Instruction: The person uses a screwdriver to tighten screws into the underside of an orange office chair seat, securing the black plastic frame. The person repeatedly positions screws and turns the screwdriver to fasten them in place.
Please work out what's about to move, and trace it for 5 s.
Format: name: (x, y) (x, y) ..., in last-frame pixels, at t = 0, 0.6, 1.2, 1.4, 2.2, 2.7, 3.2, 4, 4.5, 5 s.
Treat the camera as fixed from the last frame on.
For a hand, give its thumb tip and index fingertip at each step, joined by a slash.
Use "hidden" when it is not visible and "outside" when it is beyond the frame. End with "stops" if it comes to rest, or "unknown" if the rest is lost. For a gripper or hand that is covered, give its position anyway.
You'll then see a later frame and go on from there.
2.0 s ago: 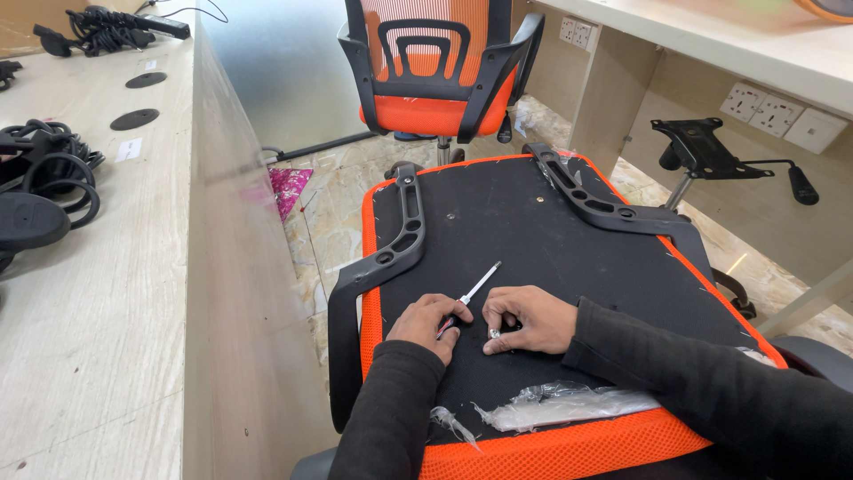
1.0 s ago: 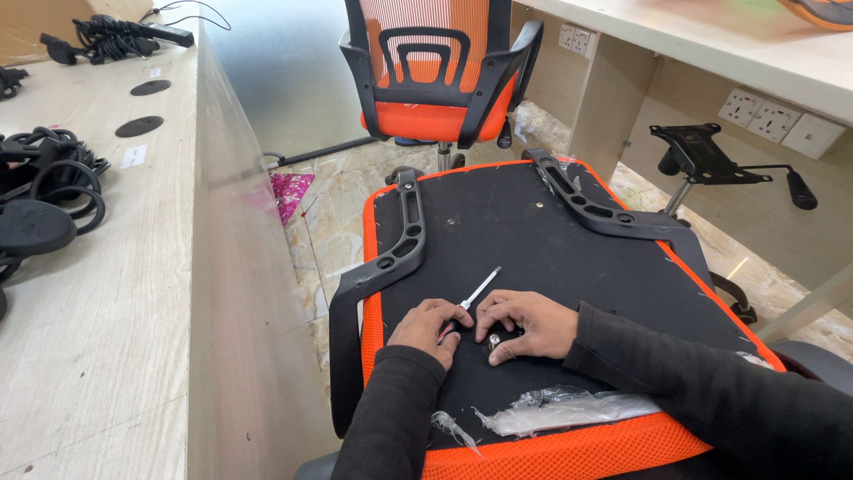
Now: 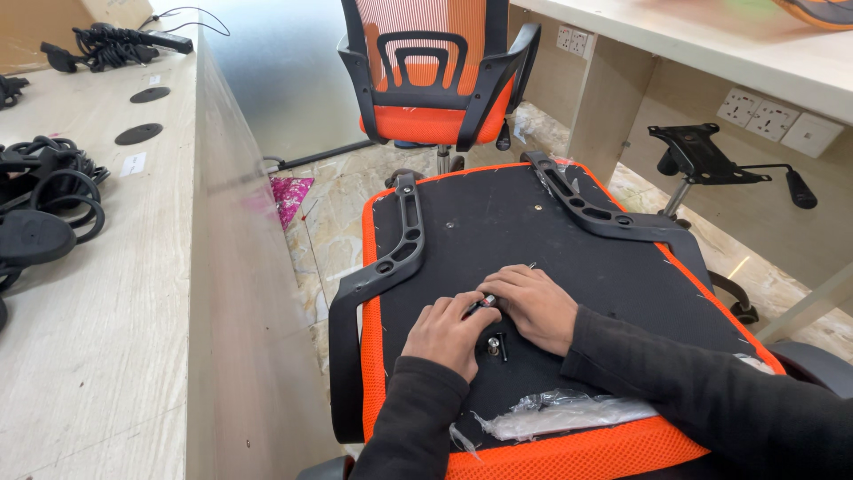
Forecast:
red and black screwdriver: (485, 301) (532, 235) (517, 263) (517, 263) (497, 264) (503, 274) (477, 276) (482, 276) (491, 276) (483, 278)
left hand: (470, 334)/(492, 314) (504, 354)/(501, 342) (493, 352)/(485, 340) (494, 350)/(485, 342) (502, 348)/(489, 339) (492, 340)/(491, 334) (495, 335)/(498, 326) (498, 342)/(503, 335) stops
right hand: (502, 304)/(482, 287) (514, 264)/(506, 279) (498, 305)/(493, 311) (500, 306)/(497, 312) (492, 324)/(486, 325) stops

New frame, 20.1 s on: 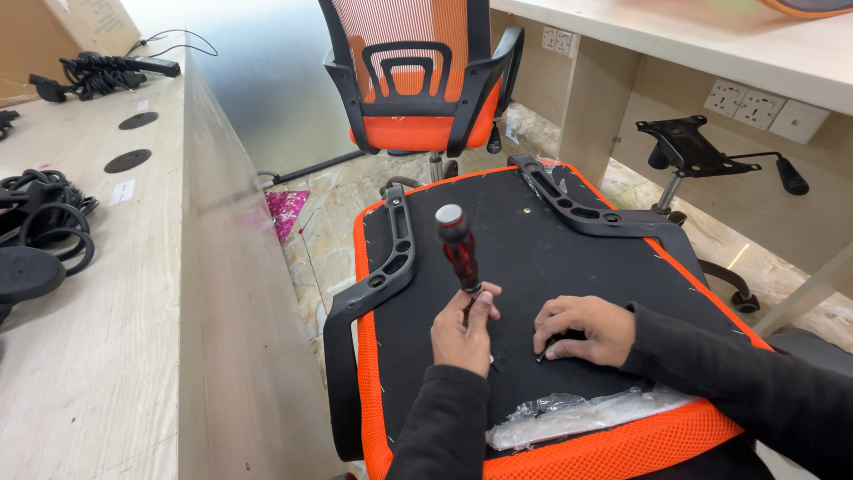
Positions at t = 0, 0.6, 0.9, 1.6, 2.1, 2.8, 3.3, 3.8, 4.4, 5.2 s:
red and black screwdriver: (467, 272) (528, 251) (565, 266) (657, 223) (644, 239) (637, 245) (635, 252) (627, 256) (618, 251) (606, 257)
left hand: (487, 292)/(497, 293) (526, 277)/(540, 285) (543, 294)/(548, 288) (555, 329)/(559, 322) (541, 348)/(566, 307) (573, 325)/(582, 321) (621, 325)/(612, 321) (620, 321)/(602, 319) (620, 317)/(617, 307) (618, 321)/(605, 314)
right hand: (551, 359)/(540, 353) (555, 354)/(538, 335) (560, 307)/(551, 296) (670, 225)/(632, 242) (660, 243)/(622, 252) (651, 252)/(621, 252) (656, 261)/(620, 269) (642, 262)/(608, 264) (639, 259)/(604, 259) (614, 290)/(599, 284)

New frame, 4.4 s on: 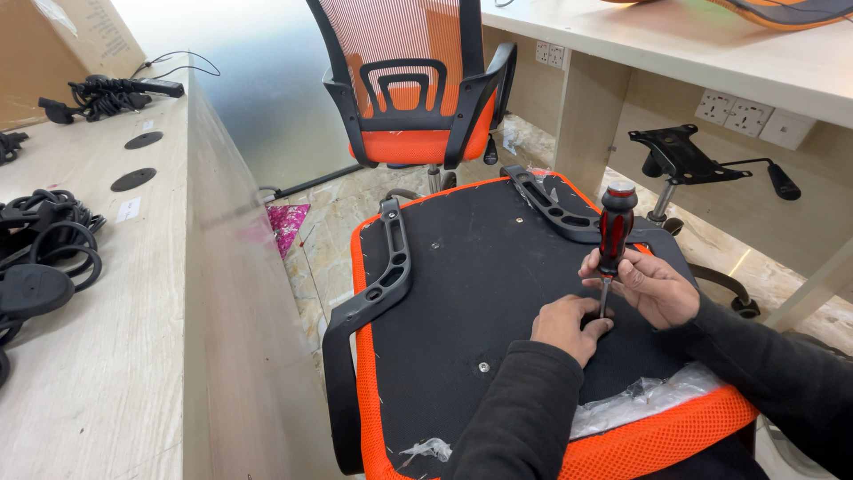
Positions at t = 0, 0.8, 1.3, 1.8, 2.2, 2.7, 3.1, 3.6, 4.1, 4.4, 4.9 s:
red and black screwdriver: (609, 256) (598, 262) (599, 251) (613, 248) (618, 249) (626, 247) (636, 247) (621, 242) (615, 249) (609, 247) (606, 249)
right hand: (629, 264)/(596, 264) (607, 295)/(593, 289) (605, 290)/(593, 280) (611, 290)/(600, 282) (613, 289)/(604, 275) (614, 288)/(607, 276) (613, 285)/(604, 266) (609, 290)/(604, 278) (604, 294)/(596, 284) (611, 286)/(597, 277) (610, 286)/(598, 276)

